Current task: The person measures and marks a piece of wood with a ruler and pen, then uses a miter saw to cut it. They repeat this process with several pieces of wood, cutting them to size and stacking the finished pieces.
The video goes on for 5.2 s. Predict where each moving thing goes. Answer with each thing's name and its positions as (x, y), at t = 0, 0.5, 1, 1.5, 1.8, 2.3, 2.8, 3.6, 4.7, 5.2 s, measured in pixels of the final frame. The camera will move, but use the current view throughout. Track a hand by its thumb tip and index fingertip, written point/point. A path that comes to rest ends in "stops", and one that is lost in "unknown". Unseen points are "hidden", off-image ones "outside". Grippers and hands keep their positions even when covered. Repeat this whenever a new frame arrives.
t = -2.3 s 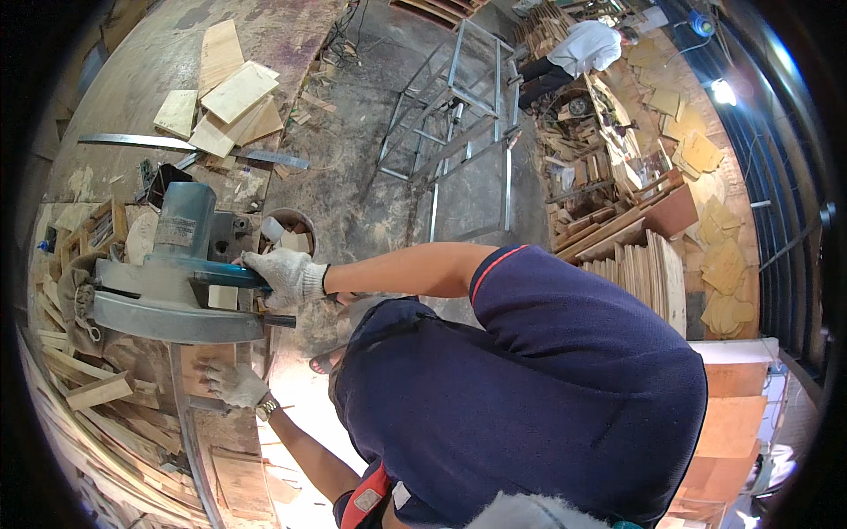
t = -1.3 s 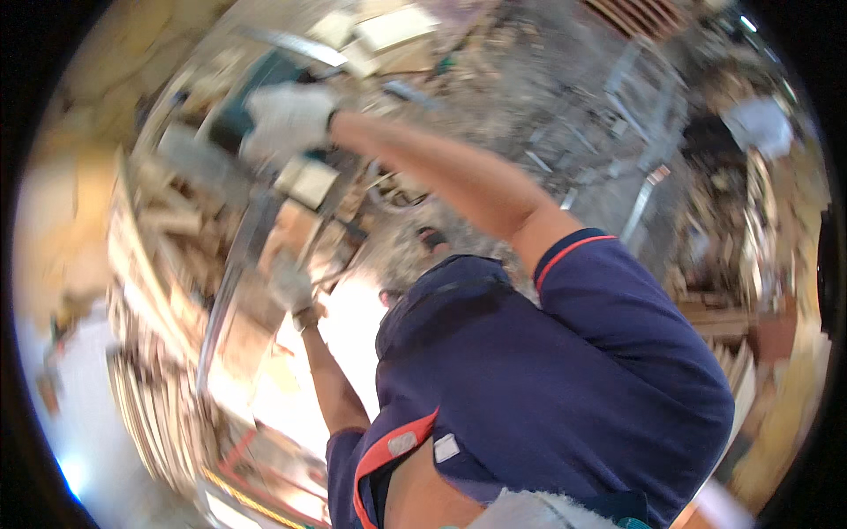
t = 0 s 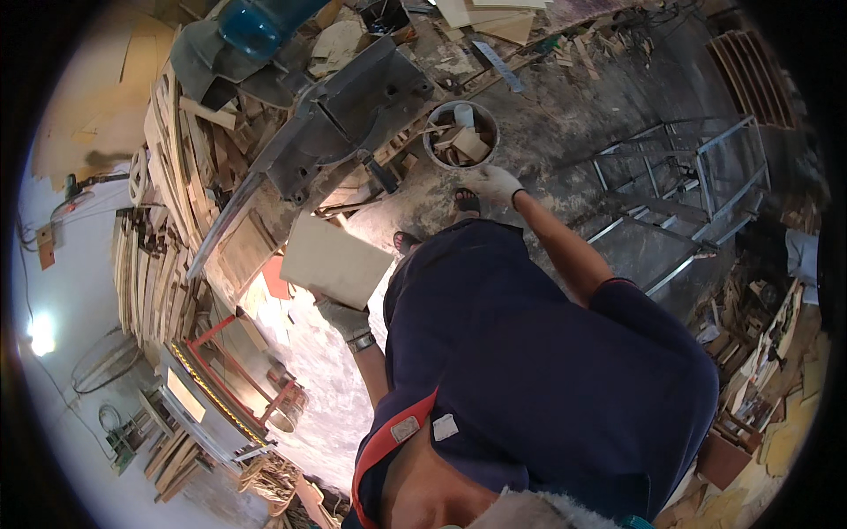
square plywood template: (335, 261) (349, 221) (337, 286) (359, 336) (362, 342) (332, 301) (329, 258) (332, 136) (328, 128) (329, 128)
pale plywood piece: hidden (434, 165) outside stops
brown plywood board: (242, 251) (242, 251) (242, 251) (243, 243) (241, 245) (306, 181) (338, 118) (356, 112) stops
left hand: (306, 288)/(319, 267) (331, 240)/(343, 226) (329, 307)/(336, 292) (358, 350)/(362, 340) (362, 357)/(365, 347) (328, 318)/(332, 307) (325, 274)/(330, 264) (352, 152)/(325, 140) (336, 157)/(328, 161) (339, 158)/(329, 154)
right hand: (470, 185)/(474, 185) (456, 147)/(454, 153) (408, 109)/(406, 116) (282, 240)/(259, 214) (277, 241)/(264, 216) (361, 189)/(362, 156) (390, 116)/(373, 91) (373, 99)/(368, 87) (396, 108)/(373, 83) (396, 108)/(373, 83)

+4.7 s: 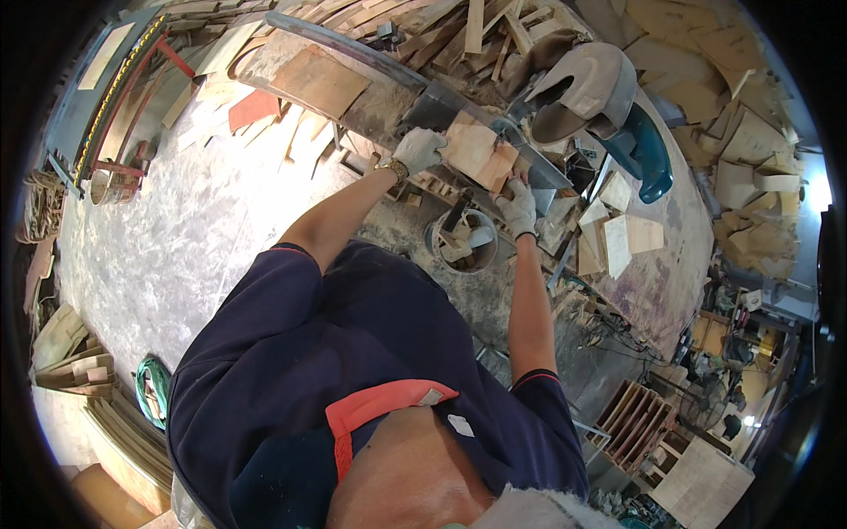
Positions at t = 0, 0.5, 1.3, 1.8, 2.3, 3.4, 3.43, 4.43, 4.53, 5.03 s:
miter saw head with teal handle: (609, 112) (609, 112) (609, 112) (609, 112) (570, 151) (551, 171) (552, 167) (542, 179) (541, 177) (531, 186)
square plywood template: (467, 144) (466, 145) (446, 136) (442, 134) (443, 136) (445, 142) (447, 139) (443, 142) stops
brown plywood board: (498, 165) (496, 166) (480, 156) stops
left hand: (438, 158)/(432, 151) (436, 161)/(438, 149) (441, 148)/(456, 130) (437, 146)/(451, 128) (439, 148)/(454, 130) (440, 158)/(458, 138) (440, 158)/(459, 138) (438, 159)/(457, 140) stops
right hand: (492, 196)/(509, 170) (492, 196)/(510, 170) (477, 188)/(494, 165) (691, 190)/(681, 173) (572, 202)/(582, 196) (526, 238)/(536, 230) (526, 237)/(536, 229) (515, 242)/(531, 236) (514, 243)/(529, 237) (504, 241)/(521, 238)

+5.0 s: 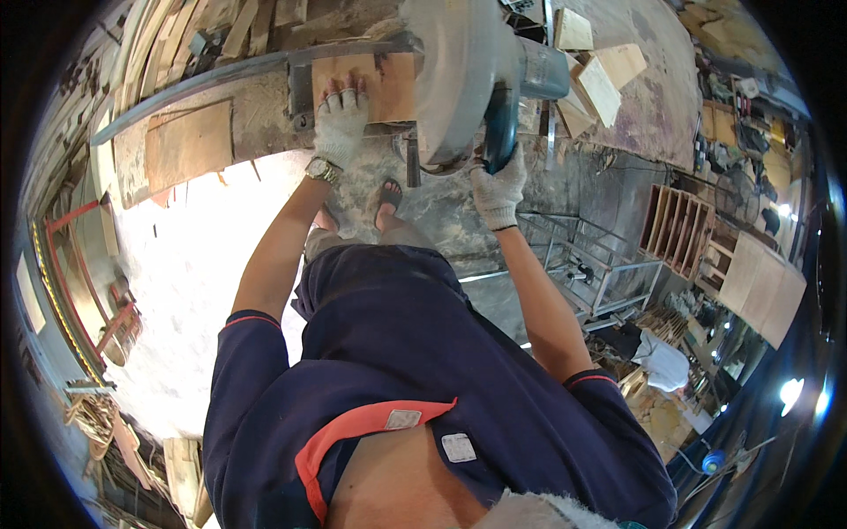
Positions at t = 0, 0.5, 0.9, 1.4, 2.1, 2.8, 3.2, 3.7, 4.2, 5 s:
miter saw head with teal handle: (476, 79) (458, 58) (476, 35) outside stops
square plywood template: (344, 87) (338, 80) (335, 96) (302, 210) (350, 188) (306, 202) (261, 285) (259, 306) (253, 258) (351, 113)
brown plywood board: (394, 87) (377, 82) (379, 96) hidden hidden (583, 112) (599, 96) stops
brown plywood board: (189, 145) (189, 145) (189, 145) (189, 145) (189, 145) (189, 145) (189, 145) (181, 150) (354, 123) (421, 87)
small plywood offcut: hidden hidden hidden (413, 80) (458, 151) (437, 155) hidden hidden hidden hidden
left hand: (352, 110)/(357, 80) (350, 114)/(346, 73) (337, 123)/(344, 88) (276, 236)/(286, 217) (316, 208)/(328, 194) (280, 219)/(292, 224) (251, 307)/(257, 292) (253, 327)/(257, 315) (240, 280)/(248, 267) (339, 150)/(335, 138)
right hand: (479, 160)/(496, 145) (452, 155)/(478, 132) (499, 113)/(515, 100) (454, 74)/(473, 67) (477, 180)/(478, 172) (578, 139)/(563, 132) (291, 174)/(296, 141) (229, 163)/(216, 119) (396, 157)/(403, 111) (419, 108)/(434, 90)

